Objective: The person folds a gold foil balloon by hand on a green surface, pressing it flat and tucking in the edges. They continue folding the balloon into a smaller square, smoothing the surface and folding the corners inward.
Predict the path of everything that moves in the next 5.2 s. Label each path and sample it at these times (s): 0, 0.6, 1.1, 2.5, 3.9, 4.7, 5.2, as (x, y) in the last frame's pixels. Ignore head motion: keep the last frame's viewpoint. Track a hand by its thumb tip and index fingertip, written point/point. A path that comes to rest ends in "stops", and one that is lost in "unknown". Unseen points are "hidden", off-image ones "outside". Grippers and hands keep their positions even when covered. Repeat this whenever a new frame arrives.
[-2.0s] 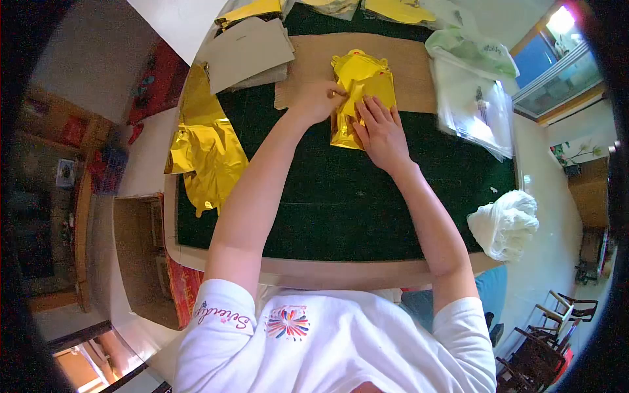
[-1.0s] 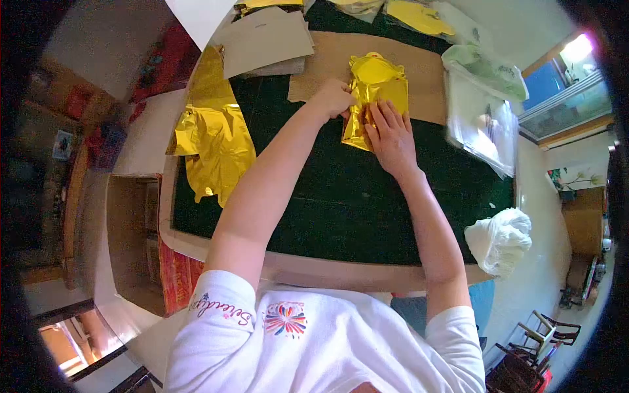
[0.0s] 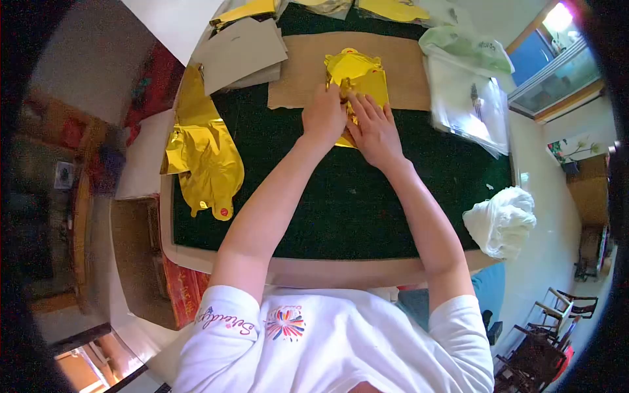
left hand: (341, 104)/(336, 94) (342, 105)/(340, 101) (334, 114)/(334, 101) (340, 114)/(335, 112) (336, 116)/(331, 109) (335, 126)/(340, 115) (338, 128)/(343, 113)

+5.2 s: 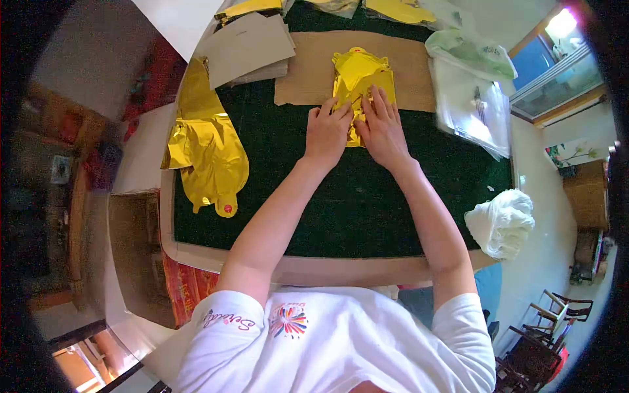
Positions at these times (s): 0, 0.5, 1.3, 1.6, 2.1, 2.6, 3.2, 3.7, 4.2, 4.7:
left hand: (345, 126)/(350, 112) (345, 124)/(350, 112) (346, 125)/(349, 111) (329, 108)/(328, 98) (333, 129)/(327, 133) (337, 119)/(335, 119) (333, 118)/(328, 117) (337, 108)/(335, 108) (341, 118)/(332, 109) (326, 113)/(325, 111)
right hand: (357, 122)/(366, 99) (358, 111)/(356, 94) (359, 120)/(352, 101) stops

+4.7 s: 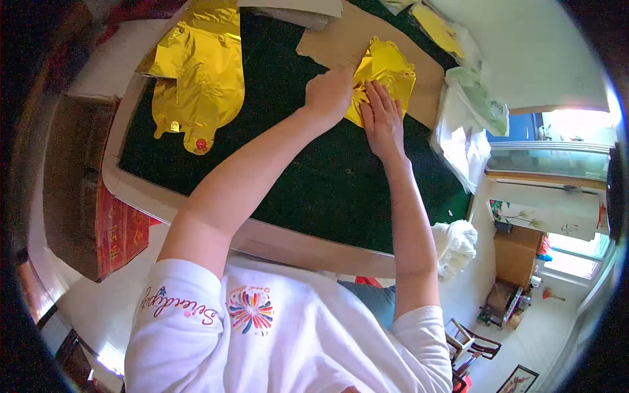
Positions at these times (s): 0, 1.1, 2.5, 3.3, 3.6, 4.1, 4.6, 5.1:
gold foil balloon: (380, 84) (384, 85) (389, 85) (387, 86) (375, 118) (356, 161) stops
left hand: (347, 85)/(344, 83) (347, 118)/(350, 101) (352, 96)/(360, 90) (349, 97)/(361, 92) (332, 132)/(347, 127) (309, 179)/(329, 172) stops

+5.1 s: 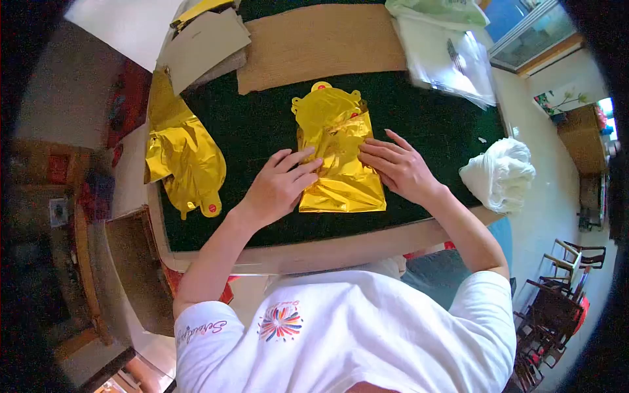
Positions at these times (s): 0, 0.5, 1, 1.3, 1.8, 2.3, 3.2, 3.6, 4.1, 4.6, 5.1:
gold foil balloon: (335, 150) (335, 142) (327, 116) (328, 114) (330, 112) (326, 112) (331, 111) (327, 110) (344, 148) (337, 150) (336, 151)
left hand: (301, 188)/(315, 175) (309, 179)/(321, 155) (308, 131)/(294, 112) (312, 131)/(298, 111) (304, 134)/(291, 111) (303, 134)/(293, 109) (302, 134)/(286, 110) (301, 134)/(287, 112) (307, 176)/(321, 161) (298, 178)/(321, 162) (305, 167)/(318, 157)
right hand: (377, 170)/(361, 155) (377, 161)/(365, 148) (367, 130)/(370, 97) (368, 128)/(372, 96) (391, 126)/(382, 108) (384, 140)/(370, 117) (380, 111)/(371, 96) (376, 132)/(364, 120) (388, 112)/(378, 98) (371, 146)/(366, 122) (378, 146)/(372, 120)

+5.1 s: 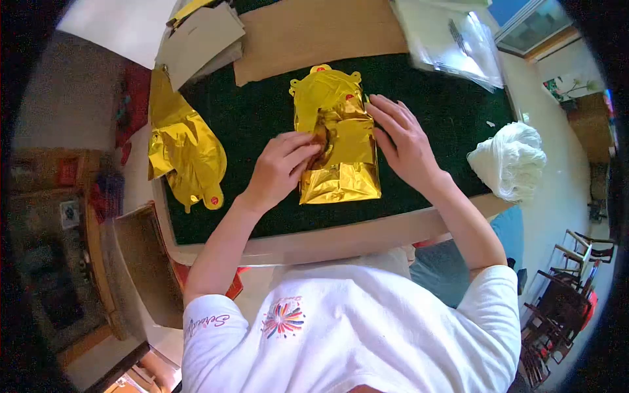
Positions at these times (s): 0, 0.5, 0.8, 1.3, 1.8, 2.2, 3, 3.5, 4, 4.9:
left hand: (304, 155)/(316, 144) (326, 120)/(326, 103) (332, 106)/(324, 94) (346, 111)/(333, 102) (345, 106)/(339, 98) (345, 105)/(339, 98) (354, 104)/(347, 101) (346, 95)/(341, 100) (353, 108)/(340, 103) (364, 91)/(358, 80)
right hand: (378, 131)/(370, 104) (368, 134)/(359, 111) (381, 122)/(376, 105) (372, 137)/(369, 117) (369, 122)/(373, 98) (363, 113)/(368, 83) stops

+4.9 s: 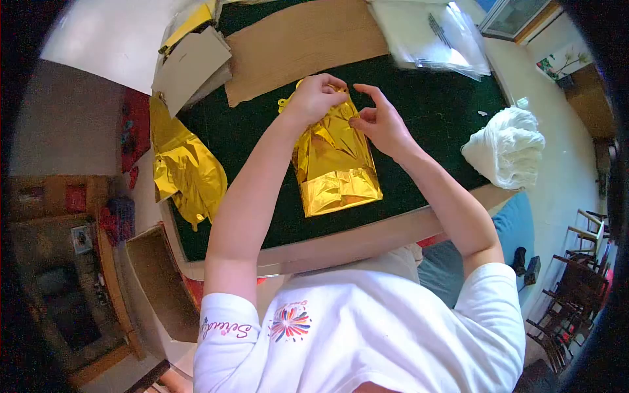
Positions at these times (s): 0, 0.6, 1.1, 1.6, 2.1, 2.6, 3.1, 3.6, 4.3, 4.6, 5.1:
left hand: (349, 99)/(343, 88) (329, 101)/(332, 83) (347, 102)/(340, 81) (341, 92)/(336, 90) (332, 87)/(328, 83) (345, 133)/(346, 109) (345, 131)/(347, 105) (345, 130)/(348, 107) (340, 123)/(337, 103) (337, 101)/(324, 85) (339, 104)/(331, 103)
right hand: (351, 123)/(355, 89) (357, 124)/(361, 87) (364, 122)/(360, 91) (360, 145)/(350, 123) (362, 147)/(350, 124) (373, 136)/(364, 116) (379, 140)/(361, 121) (383, 142)/(364, 128) (376, 146)/(360, 129) (362, 139)/(364, 122) (363, 135)/(365, 119)

